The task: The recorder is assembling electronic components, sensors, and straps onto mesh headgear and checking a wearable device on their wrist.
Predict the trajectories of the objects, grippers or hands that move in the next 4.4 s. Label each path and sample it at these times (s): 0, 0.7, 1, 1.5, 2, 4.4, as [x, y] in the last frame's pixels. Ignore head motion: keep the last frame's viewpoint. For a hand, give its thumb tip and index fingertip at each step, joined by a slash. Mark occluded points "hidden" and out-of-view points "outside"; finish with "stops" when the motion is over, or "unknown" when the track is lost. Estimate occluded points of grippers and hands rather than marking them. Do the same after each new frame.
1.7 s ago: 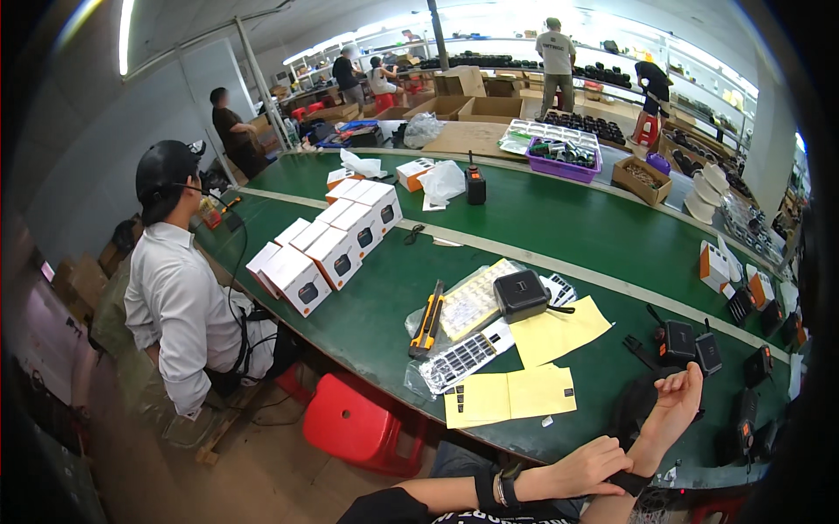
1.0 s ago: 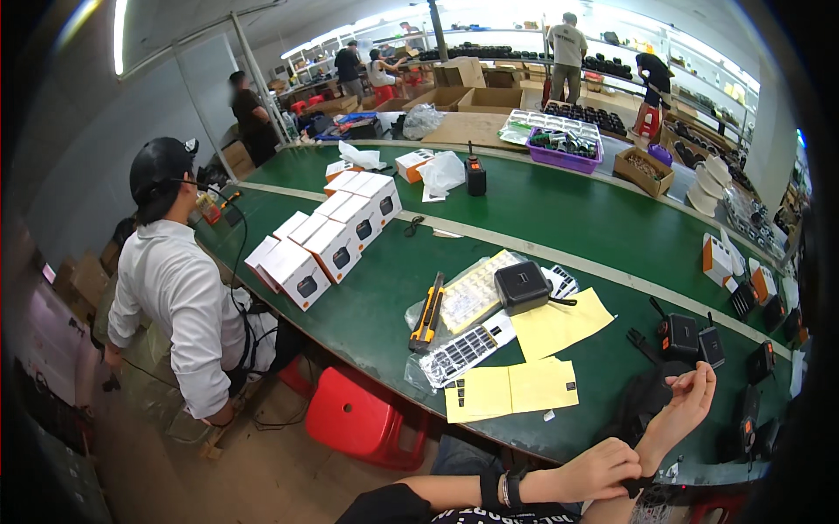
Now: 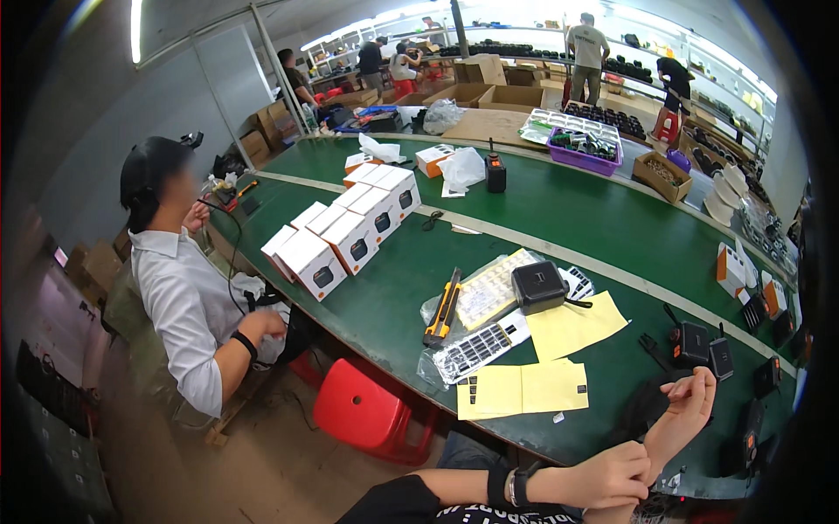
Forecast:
left hand: [632, 499]/[636, 493] [639, 466]/[655, 433] [632, 472]/[646, 459] [629, 480]/[633, 468] [628, 465]/[635, 454] unknown
right hand: [704, 375]/[698, 367] [717, 399]/[706, 395] [703, 413]/[693, 420] [720, 406]/[715, 400] [708, 392]/[704, 404] unknown

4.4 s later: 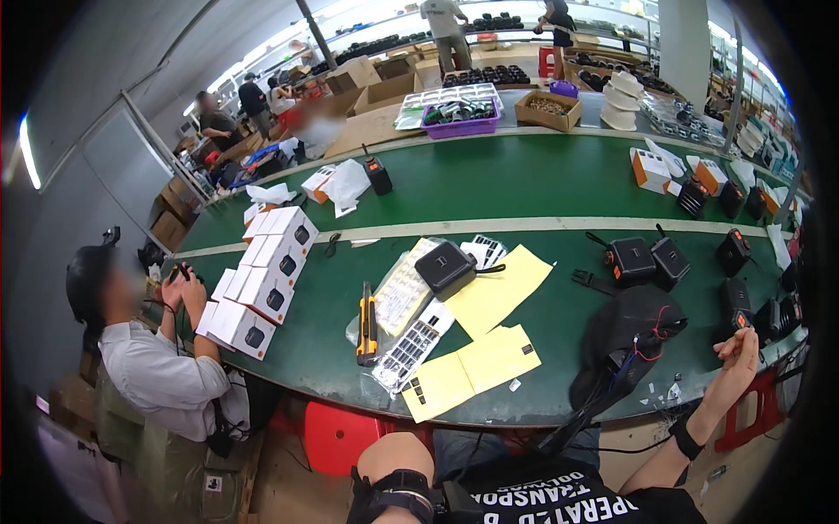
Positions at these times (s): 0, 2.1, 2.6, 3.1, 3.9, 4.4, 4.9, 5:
black mesh cap with wires and sensor: [627, 343] [627, 343] [627, 343] [627, 343] [590, 343] [583, 347] [591, 338] [593, 340]

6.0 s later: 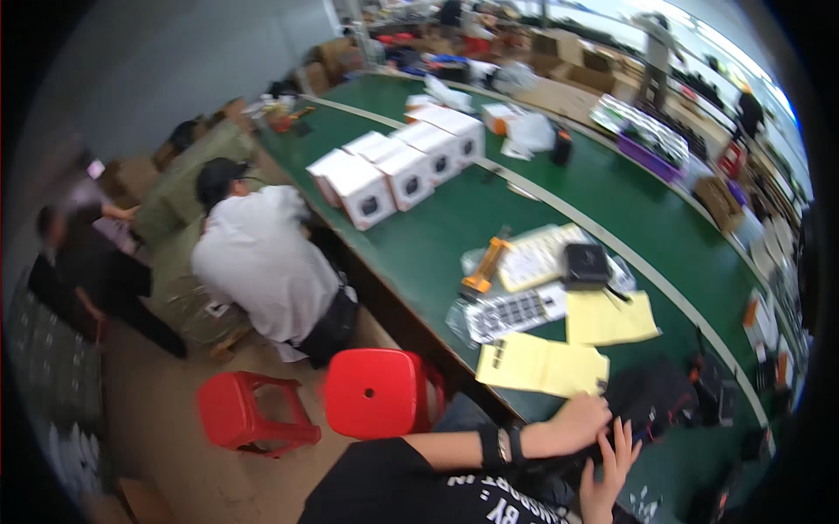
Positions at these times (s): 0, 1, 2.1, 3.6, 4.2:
black mesh cap with wires and sensor: [645, 401] [655, 418] [658, 426] stops
left hand: [600, 430]/[595, 425] [619, 448]/[615, 438] [611, 446]/[608, 439] stops
right hand: [594, 462]/[603, 435] [610, 469]/[617, 461] [582, 476]/[594, 462] [578, 472]/[587, 462] [628, 454]/[648, 430]

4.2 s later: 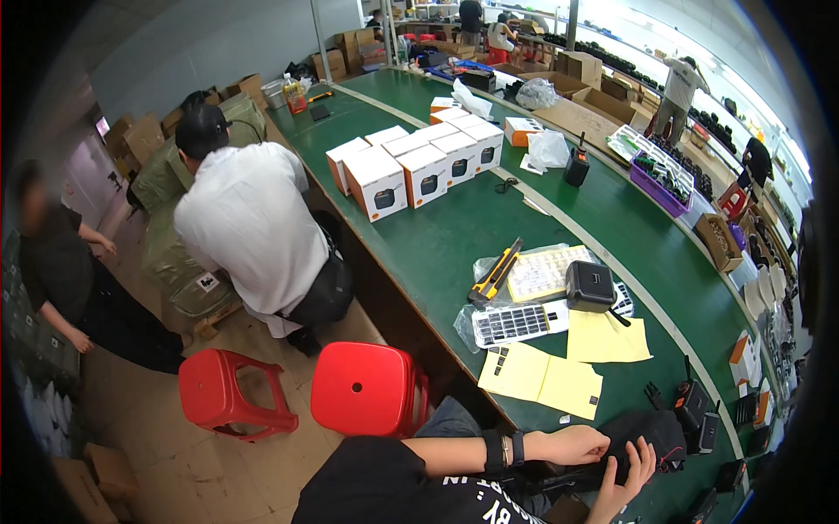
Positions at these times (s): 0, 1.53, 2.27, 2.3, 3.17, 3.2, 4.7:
black mesh cap with wires and sensor: [640, 443] [654, 464] [660, 469] [661, 469] [665, 476] stops
left hand: [595, 462]/[594, 453] [587, 457]/[592, 454] [573, 300]/[587, 243] [575, 299]/[587, 244] [570, 317]/[590, 265] [569, 315]/[589, 263] outside
right hand: [612, 468]/[633, 446] [628, 489]/[641, 474] [624, 491]/[635, 481] [625, 491]/[635, 480] [685, 442]/[715, 433] [683, 439]/[715, 430] unknown

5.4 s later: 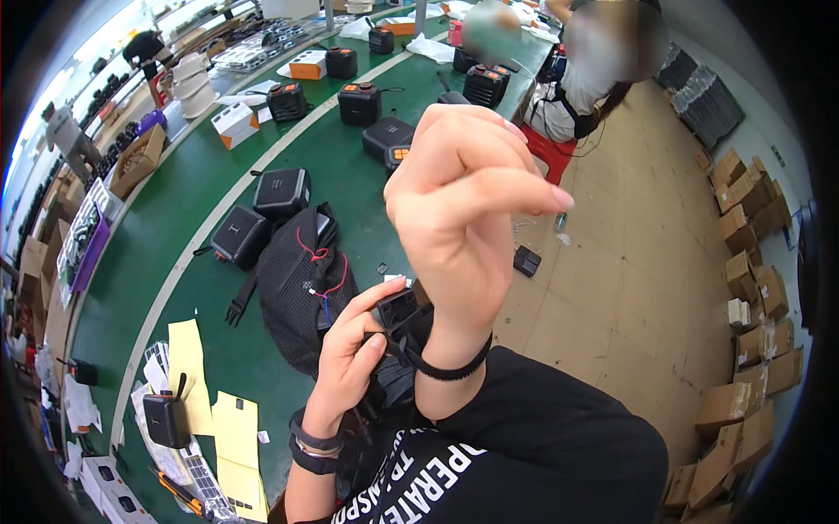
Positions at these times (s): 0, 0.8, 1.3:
left hand: [509, 236]/[518, 234] [426, 401]/[408, 400] [424, 412]/[412, 395]
right hand: [504, 101]/[539, 129] [470, 169]/[415, 214] [470, 144]/[432, 187]

